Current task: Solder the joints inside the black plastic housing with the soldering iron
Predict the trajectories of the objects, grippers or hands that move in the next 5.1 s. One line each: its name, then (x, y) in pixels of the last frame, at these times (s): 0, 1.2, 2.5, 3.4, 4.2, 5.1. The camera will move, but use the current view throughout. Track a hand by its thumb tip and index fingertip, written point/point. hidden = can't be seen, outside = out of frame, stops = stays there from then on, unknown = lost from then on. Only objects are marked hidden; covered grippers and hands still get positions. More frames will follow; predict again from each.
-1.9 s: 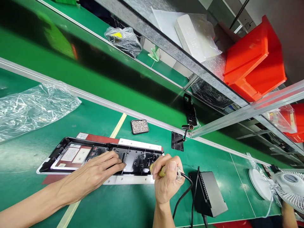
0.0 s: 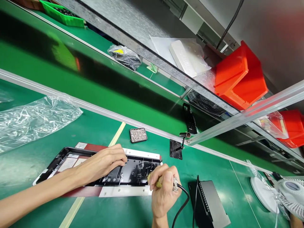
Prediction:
corded soldering iron with yellow handle: (160, 181) (159, 181) (160, 180) (157, 177) (158, 170) (156, 172)
left hand: (125, 158)/(123, 166) (116, 162)/(127, 165) (163, 182)/(178, 182) (159, 160)/(162, 176) (156, 176)/(155, 183) (156, 153)/(159, 165)
right hand: (168, 167)/(158, 185) (169, 167)/(158, 185) (165, 162)/(155, 175) (151, 155)/(157, 142) (165, 151)/(155, 173) (156, 159)/(144, 147)

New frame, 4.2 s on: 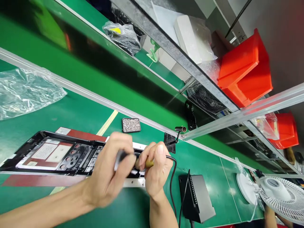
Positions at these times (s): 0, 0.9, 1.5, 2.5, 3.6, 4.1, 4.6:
corded soldering iron with yellow handle: (149, 163) (147, 164) (142, 157) stops
left hand: (146, 169)/(145, 175) (149, 145)/(151, 157) (148, 142)/(143, 158) (152, 144)/(142, 162) (154, 147)/(150, 160) (155, 147)/(150, 161) (153, 144)/(147, 156)
right hand: (158, 143)/(145, 165) (148, 151)/(135, 137) (137, 145)/(125, 141) (133, 143)/(121, 140) (127, 143)/(123, 142) (128, 142)/(122, 140) (132, 142)/(124, 142)

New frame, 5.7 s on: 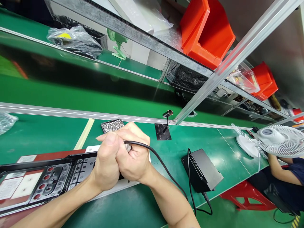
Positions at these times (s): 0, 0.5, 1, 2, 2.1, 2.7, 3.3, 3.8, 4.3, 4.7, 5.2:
right hand: (99, 141)/(97, 145) (103, 140)/(98, 145) (101, 139)/(98, 144) (107, 138)/(97, 146) (106, 138)/(97, 146) (105, 138)/(99, 146) (107, 139)/(99, 147) (112, 138)/(100, 148) (108, 139)/(99, 150) (107, 139)/(99, 147) (110, 140)/(99, 150)

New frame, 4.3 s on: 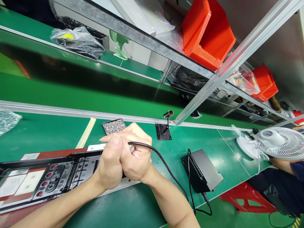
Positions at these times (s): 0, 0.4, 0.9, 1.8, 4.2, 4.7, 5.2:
corded soldering iron with yellow handle: (126, 151) (127, 151) (127, 151) (116, 160) (113, 161) stops
left hand: (123, 134)/(144, 153) (125, 134)/(144, 153) (127, 135)/(143, 153) (87, 148)/(130, 154) (98, 155)/(97, 164) unknown
right hand: (111, 138)/(102, 148) (110, 138)/(102, 146) (113, 138)/(102, 148) (121, 142)/(103, 130) (122, 134)/(130, 159) (125, 135)/(129, 161) (124, 136)/(129, 162)

